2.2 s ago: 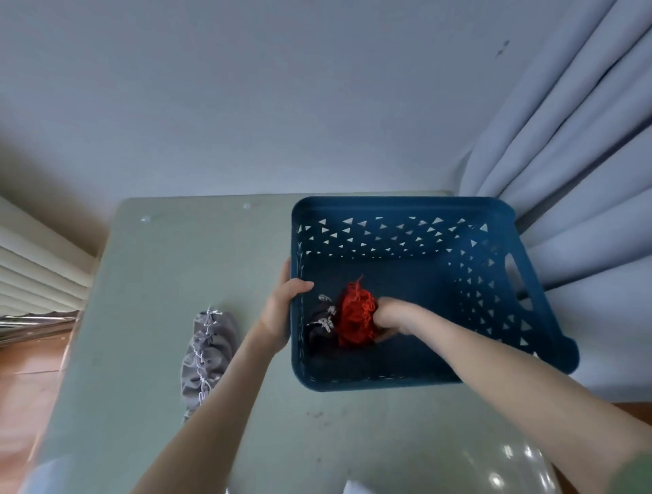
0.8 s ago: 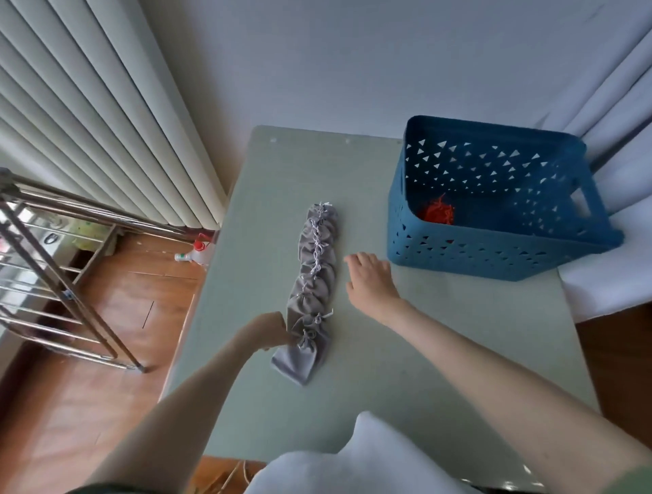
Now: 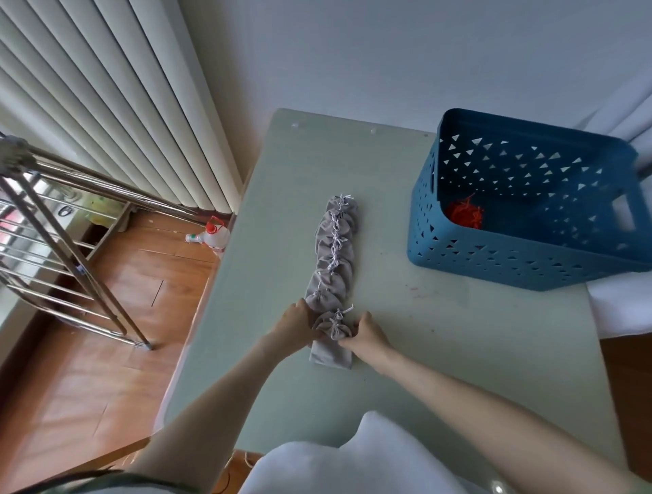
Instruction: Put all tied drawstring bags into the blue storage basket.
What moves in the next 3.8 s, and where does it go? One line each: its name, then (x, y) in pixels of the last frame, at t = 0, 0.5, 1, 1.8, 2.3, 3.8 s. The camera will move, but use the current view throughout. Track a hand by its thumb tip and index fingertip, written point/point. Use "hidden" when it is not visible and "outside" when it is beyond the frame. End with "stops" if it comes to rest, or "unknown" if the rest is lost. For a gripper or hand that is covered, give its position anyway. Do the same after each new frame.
bunch of gray drawstring bags: (330, 321) (329, 315) (330, 317) (330, 302) (336, 295) (380, 240)
left hand: (322, 332)/(308, 315) (312, 299)/(302, 305) (313, 303)/(306, 306) (305, 292)/(312, 284) (303, 291)/(322, 274) (355, 222)/(365, 222)
right hand: (339, 338)/(353, 327) (349, 329)/(344, 319) (343, 323)/(341, 310) (341, 302)/(341, 294) (346, 286)/(351, 274) (413, 245)/(417, 240)

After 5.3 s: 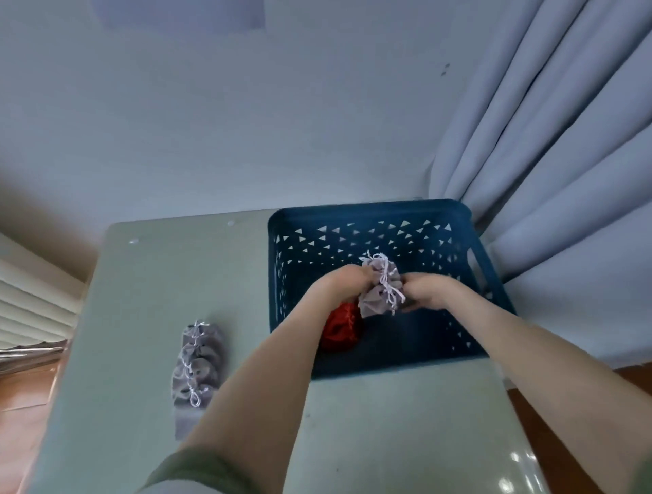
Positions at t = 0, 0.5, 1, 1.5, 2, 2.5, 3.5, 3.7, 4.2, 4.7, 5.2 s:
bunch of gray drawstring bags: (198, 377) (198, 377) (198, 377) (198, 377) (203, 375) (206, 381) (242, 427) (273, 425) (329, 388) (398, 303) (389, 326)
left hand: (374, 274)/(374, 289) (367, 287)/(358, 282) (261, 310)/(292, 289) (182, 437)/(151, 389) (214, 395)/(170, 351) (220, 400)/(184, 365) (226, 463)/(219, 372) (246, 453)/(258, 403) (335, 390)/(333, 367) (369, 287)/(367, 301) (364, 315)/(361, 324)
right hand: (388, 298)/(382, 299) (397, 312)/(403, 295) (305, 305)/(305, 281) (207, 404)/(219, 353) (201, 335)/(201, 323) (205, 357)/(196, 355) (264, 361)/(263, 309) (292, 362)/(295, 316) (325, 437)/(322, 319) (408, 310)/(399, 292) (403, 339)/(404, 319)

